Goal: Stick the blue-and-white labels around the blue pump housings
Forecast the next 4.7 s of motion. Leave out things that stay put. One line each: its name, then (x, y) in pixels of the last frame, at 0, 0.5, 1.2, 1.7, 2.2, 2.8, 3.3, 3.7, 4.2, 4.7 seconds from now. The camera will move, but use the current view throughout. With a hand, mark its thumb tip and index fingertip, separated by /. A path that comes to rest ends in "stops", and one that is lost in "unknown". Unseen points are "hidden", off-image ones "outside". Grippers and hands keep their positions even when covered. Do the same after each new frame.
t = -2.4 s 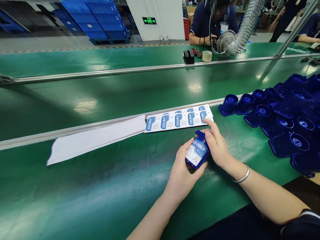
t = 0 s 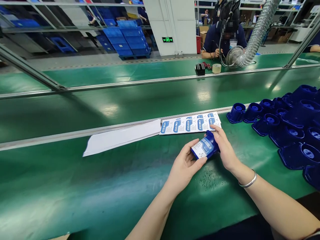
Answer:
blue pump housing: (205, 147) (178, 146) (130, 164) (80, 182) stops
strip of blue-and-white labels: (190, 124) (190, 124) (190, 124) (189, 123) (192, 120) (198, 155) (197, 163) (198, 171) (205, 174) (205, 172)
left hand: (206, 158)/(199, 142) (182, 149)/(169, 137) unknown
right hand: (214, 133)/(209, 127) (210, 136)/(206, 131) (202, 139)/(199, 133) (217, 130)/(214, 122) (221, 124)/(218, 116) (205, 161)/(202, 142) (203, 162)/(205, 155) (211, 167)/(213, 171) (206, 185)/(208, 188) (203, 180)/(208, 184)

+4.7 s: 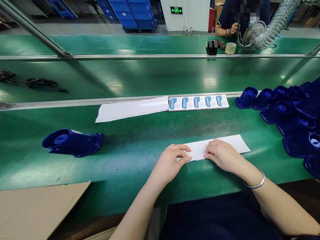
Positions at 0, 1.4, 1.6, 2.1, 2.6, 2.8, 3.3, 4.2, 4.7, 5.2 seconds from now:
strip of blue-and-white labels: (207, 149) (201, 146) (202, 146) (200, 145) (199, 144) (198, 144) (198, 144) (199, 141) (197, 142) (199, 141)
left hand: (189, 157)/(189, 164) (183, 155)/(179, 158) (187, 153)/(182, 158) (185, 151)/(181, 157) (182, 149)/(179, 155) (182, 148)/(179, 154) (182, 148)/(179, 155) (182, 148)/(179, 153) (181, 149)/(179, 153) (180, 148)/(176, 153)
right hand: (205, 156)/(209, 160) (211, 153)/(216, 153) (212, 153)/(217, 155) (217, 151)/(222, 153) (216, 152)/(220, 156) (215, 149)/(219, 153) (217, 152)/(221, 156) (226, 145)/(231, 148) (226, 143)/(228, 144) (229, 141)/(232, 143)

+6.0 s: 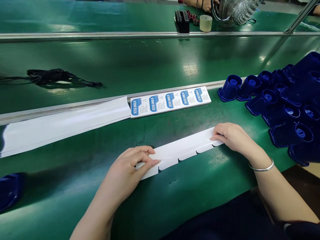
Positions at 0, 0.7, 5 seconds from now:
strip of blue-and-white labels: (181, 149) (185, 143) (192, 126)
left hand: (158, 159)/(151, 168) (149, 154)/(151, 136) (173, 142)/(186, 134)
right hand: (213, 136)/(218, 140) (215, 130)/(222, 133) (211, 121)/(212, 118)

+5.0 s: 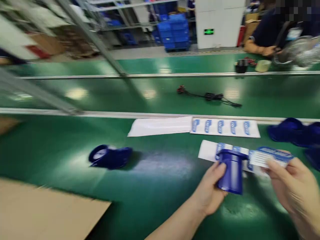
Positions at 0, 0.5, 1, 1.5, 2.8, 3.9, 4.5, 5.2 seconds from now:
blue pump housing: (231, 171) (226, 161) (229, 162) stops
single blue-and-white label: (270, 159) (262, 175) (251, 175) (250, 174) (250, 175) (249, 174) (238, 171) (235, 170)
left hand: (226, 167)/(234, 161) (230, 162)/(220, 141) (230, 163)/(218, 141) (230, 164)/(220, 142) (229, 164)/(222, 144) (231, 164)/(221, 144) (229, 160)/(218, 142) (227, 159)/(225, 149)
right hand: (268, 161)/(267, 157) (258, 178)/(260, 172) (248, 178)/(249, 171) (245, 176)/(250, 173) (244, 176)/(249, 173) (244, 175)/(246, 170) (250, 173)/(246, 168) (248, 172)/(258, 192)

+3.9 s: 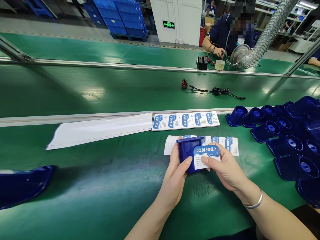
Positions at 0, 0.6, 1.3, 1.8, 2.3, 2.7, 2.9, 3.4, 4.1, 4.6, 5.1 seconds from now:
blue pump housing: (190, 155) (188, 154) (190, 154) (191, 153) (190, 157) (196, 161) (202, 166) (203, 165) (205, 162) (203, 173) (202, 172)
single blue-and-white label: (206, 157) (197, 157) (195, 157) (195, 157) (190, 161) (195, 165) (200, 170) (200, 167) (202, 164) (200, 177) (200, 177)
left hand: (190, 153)/(184, 138) (189, 149)/(180, 136) (186, 149)/(187, 141) (184, 148)/(189, 142) (179, 152)/(191, 148) (188, 150)/(205, 155) (193, 153)/(210, 159) (194, 153)/(203, 155) (212, 172)/(200, 152) (197, 155)/(201, 151) (199, 158)/(200, 153)
right hand: (202, 159)/(205, 155) (205, 156)/(205, 153) (205, 155)/(215, 170) (204, 155)/(215, 168) (199, 160)/(209, 172) (220, 146)/(214, 140) (213, 150)/(201, 141) (209, 145)/(208, 136) (209, 143)/(210, 133) (210, 171)/(204, 146) (211, 160)/(199, 147)

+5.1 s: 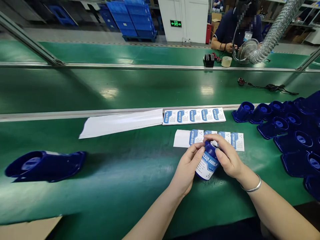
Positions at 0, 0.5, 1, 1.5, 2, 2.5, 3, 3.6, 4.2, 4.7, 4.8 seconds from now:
blue pump housing: (207, 161) (210, 155) (202, 162) (204, 159) (208, 157) (207, 159) (219, 146) (211, 151) (93, 163) (72, 164) (72, 164)
single blue-and-white label: (206, 165) (207, 159) (200, 166) (203, 162) (205, 160) (206, 160) (216, 148) (209, 149) (101, 153) (82, 153) (82, 153)
left hand: (205, 148)/(206, 145) (216, 160)/(210, 145) (203, 145)/(207, 145) (210, 154)/(209, 148) (215, 162)/(209, 150) (219, 161)/(215, 147) (215, 161)/(210, 138) (215, 162)/(202, 139) (105, 154)/(84, 149) (183, 154)/(172, 127) (191, 158)/(183, 130)
right hand: (216, 150)/(205, 138) (212, 147)/(211, 129) (214, 152)/(210, 130) (213, 149)/(209, 130) (210, 150)/(209, 130) (208, 146)/(209, 131) (226, 128)/(221, 122) (224, 133)/(215, 128) (218, 140)/(217, 127) (200, 137)/(201, 125) (195, 136)/(196, 127)

